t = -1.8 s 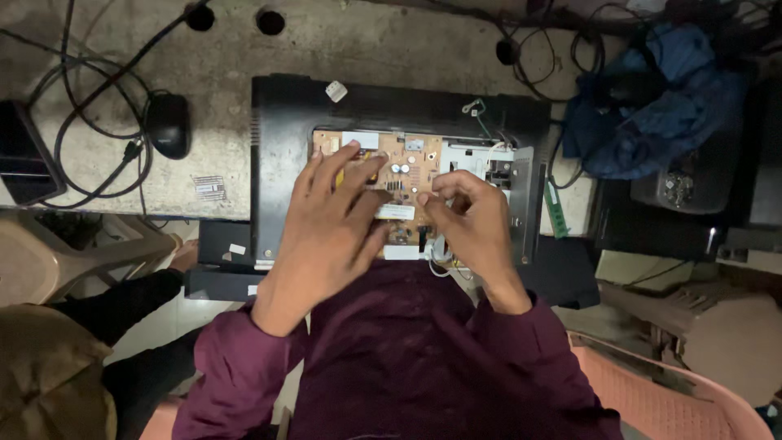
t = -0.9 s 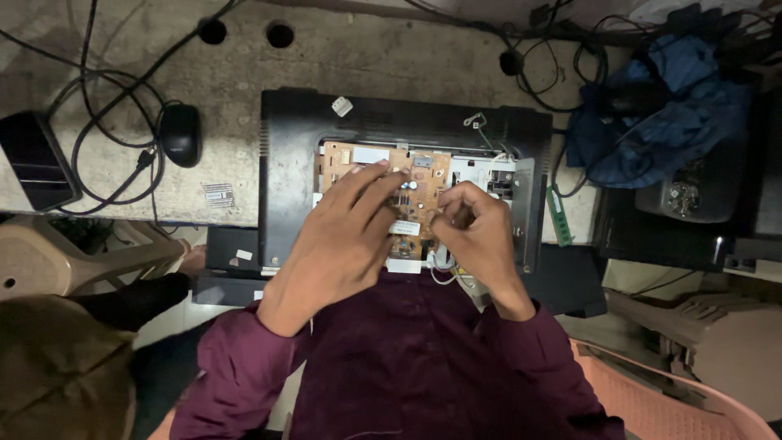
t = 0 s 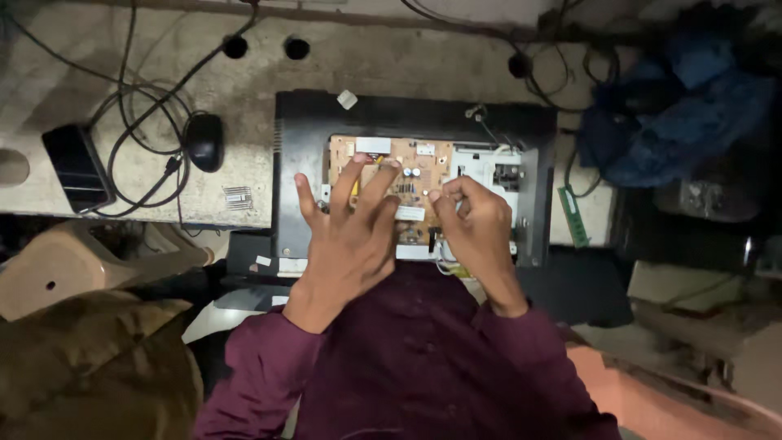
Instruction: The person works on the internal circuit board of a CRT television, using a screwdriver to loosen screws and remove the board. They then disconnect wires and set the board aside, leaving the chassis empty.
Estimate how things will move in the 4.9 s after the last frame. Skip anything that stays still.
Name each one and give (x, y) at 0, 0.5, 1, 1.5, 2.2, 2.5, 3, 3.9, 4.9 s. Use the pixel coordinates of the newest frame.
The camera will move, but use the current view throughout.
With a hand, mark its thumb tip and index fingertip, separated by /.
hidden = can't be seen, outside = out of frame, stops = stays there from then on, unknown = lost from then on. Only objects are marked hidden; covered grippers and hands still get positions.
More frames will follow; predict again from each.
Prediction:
brown and green circuit board: (389, 198) (386, 203) (383, 198) (383, 197) (386, 196) (386, 194) (384, 195) (380, 194) (369, 188)
left hand: (388, 218)/(389, 205) (319, 175)/(320, 146) (332, 144)/(328, 136) (335, 140)/(332, 138) (336, 139)/(336, 136) (337, 139)/(335, 135) (335, 137)/(331, 134) (317, 131)/(314, 120) (316, 241)/(304, 204)
right hand: (430, 188)/(436, 190) (432, 193)/(437, 193) (426, 191)/(432, 195) (426, 189)/(432, 196) (430, 186)/(431, 190) (439, 186)/(435, 184) (437, 190)/(438, 191) (428, 191)/(437, 193) (419, 295)/(423, 288)

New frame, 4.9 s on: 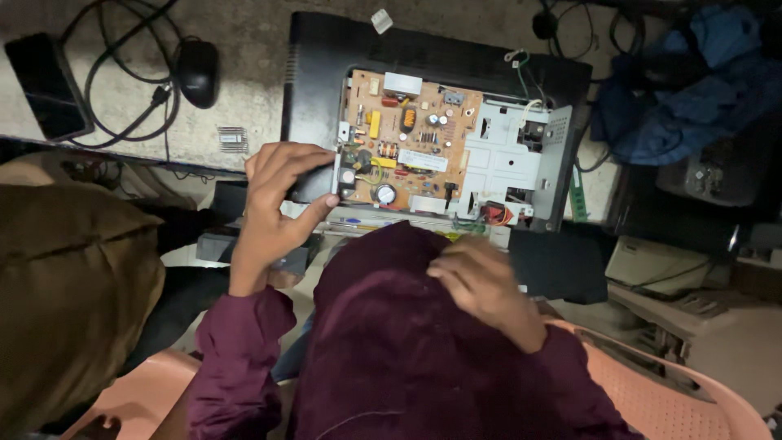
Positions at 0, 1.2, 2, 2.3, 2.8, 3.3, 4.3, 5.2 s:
long green-handled screwdriver: hidden hidden (487, 222) (486, 223) (490, 223) (476, 241) (454, 276) (428, 256)
right hand: (434, 268)/(439, 262) (473, 249)/(469, 231) (537, 244)/(550, 228) (538, 250)/(558, 238) (536, 276)/(549, 227) (515, 279)/(513, 252) (482, 321)/(484, 283) (464, 298)/(461, 274)

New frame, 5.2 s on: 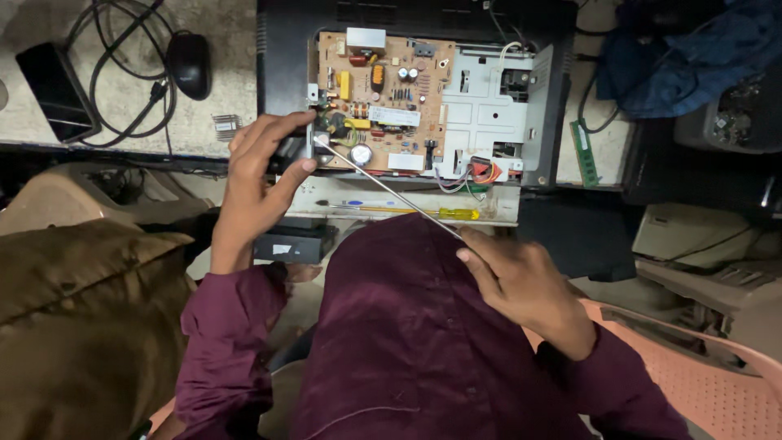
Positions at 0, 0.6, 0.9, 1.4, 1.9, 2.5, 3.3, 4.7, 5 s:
long green-handled screwdriver: (422, 213) (427, 236) (454, 230) (454, 205) (449, 203) (441, 200) stops
black device housing with metal chassis: (411, 88) (411, 88) (411, 88) (411, 88) (445, 73) (445, 70) (420, 84) stops
left hand: (317, 166)/(309, 118) (319, 163)/(314, 115) (317, 167)/(312, 119) (321, 170)/(317, 121) (355, 172)/(368, 123) (400, 210)/(392, 148) (330, 174)/(309, 115) (355, 170)/(315, 120) (355, 170)/(316, 120)
right hand: (465, 256)/(460, 232) (444, 246)/(442, 227) (488, 241)/(487, 234) (470, 212)/(460, 195) (436, 207)/(445, 192) (637, 62)/(656, 39) (570, 166)/(589, 132) (413, 173)/(421, 155) (416, 167)/(419, 145)

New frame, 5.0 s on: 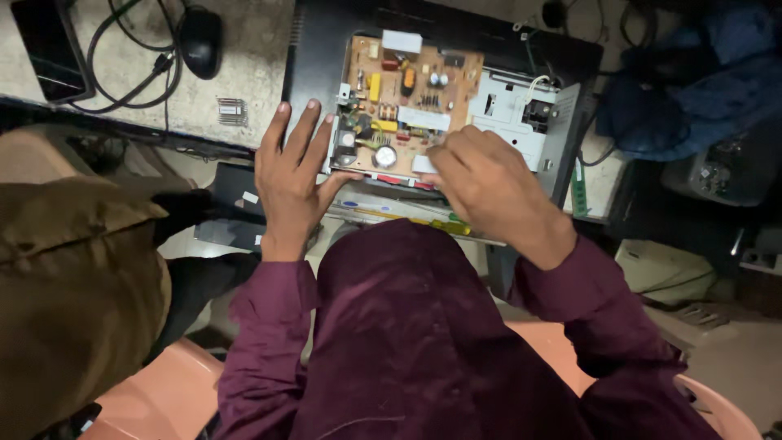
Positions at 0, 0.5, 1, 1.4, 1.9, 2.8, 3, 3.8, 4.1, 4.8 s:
brown and green circuit board: (407, 110) (534, 75) (700, 57) (680, 61) (757, 70) (461, 133) (417, 142) (516, 174) outside (628, 105)
left hand: (362, 171)/(331, 115) (359, 167)/(328, 111) (362, 167)/(336, 112) (364, 170)/(339, 115) (362, 172)/(339, 122) (398, 186)/(395, 131) (359, 172)/(362, 133) (386, 211)/(401, 158) (277, 149)/(258, 83) (301, 108)/(282, 66)
right hand: (429, 177)/(435, 156) (544, 160)/(574, 144) (716, 127)/(700, 102) (674, 133)/(667, 92) (739, 175)/(745, 149) (490, 207)/(488, 200) (462, 232)/(476, 214) (497, 258)/(520, 192) (761, 236)/outside (604, 132)/(613, 124)

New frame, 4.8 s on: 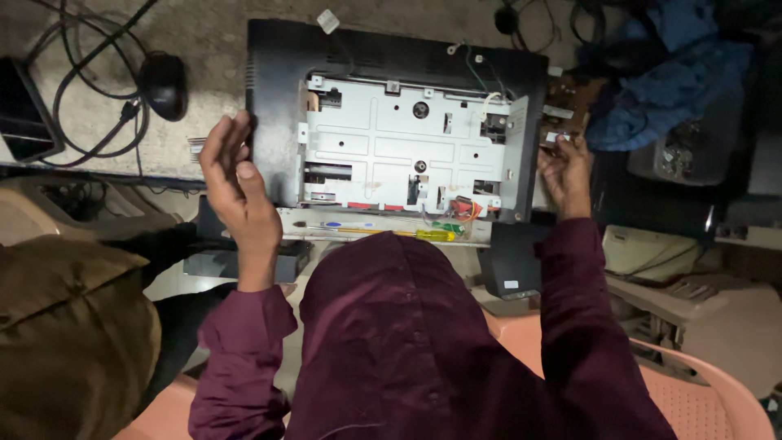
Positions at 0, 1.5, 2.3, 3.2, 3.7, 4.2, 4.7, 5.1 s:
bundle of colored wires with connectors: (461, 211) (461, 211) (471, 210) (458, 231) (473, 226) (483, 224) (475, 230) (470, 233)
left hand: (247, 159)/(224, 119) (264, 155)/(243, 119) (431, 223)/(440, 209) (448, 262)/(447, 252) (450, 264)/(449, 247) (446, 258)/(449, 242) (468, 226)/(475, 227) (469, 224)/(473, 230)
right hand: (559, 129)/(566, 120) (579, 149)/(581, 151) (534, 209)/(537, 212) (459, 223)/(463, 192) (456, 216)/(482, 212) (477, 221)/(484, 204) (467, 242)/(479, 231) (470, 252)/(480, 233)

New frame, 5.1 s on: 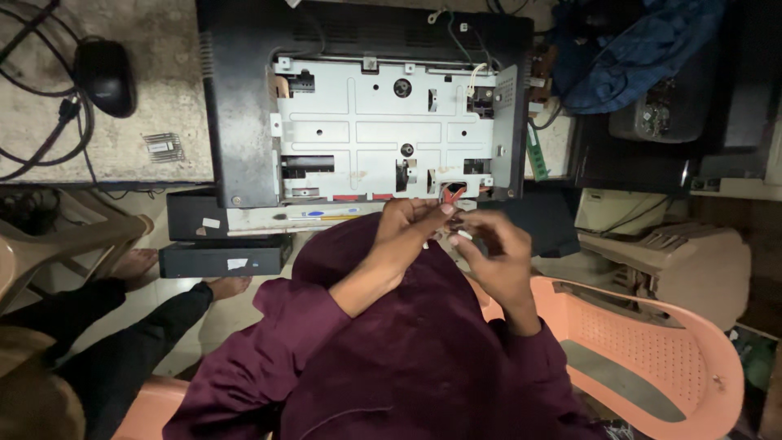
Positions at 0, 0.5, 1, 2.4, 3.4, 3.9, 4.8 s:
bundle of colored wires with connectors: (452, 216) (450, 218) (450, 216) (455, 205) (456, 202) (453, 207) (479, 206)
left hand: (450, 208)/(455, 213) (446, 212)/(451, 212) (447, 215)/(448, 215) (432, 204)/(456, 189) (427, 216)/(458, 196) (426, 234)/(450, 205) (486, 163)/(482, 161)
right hand: (453, 237)/(462, 216) (446, 241)/(459, 229) (466, 225)/(468, 212) (467, 208)/(468, 195) (486, 209)/(482, 187) (460, 236)/(462, 217) (477, 215)/(489, 204)

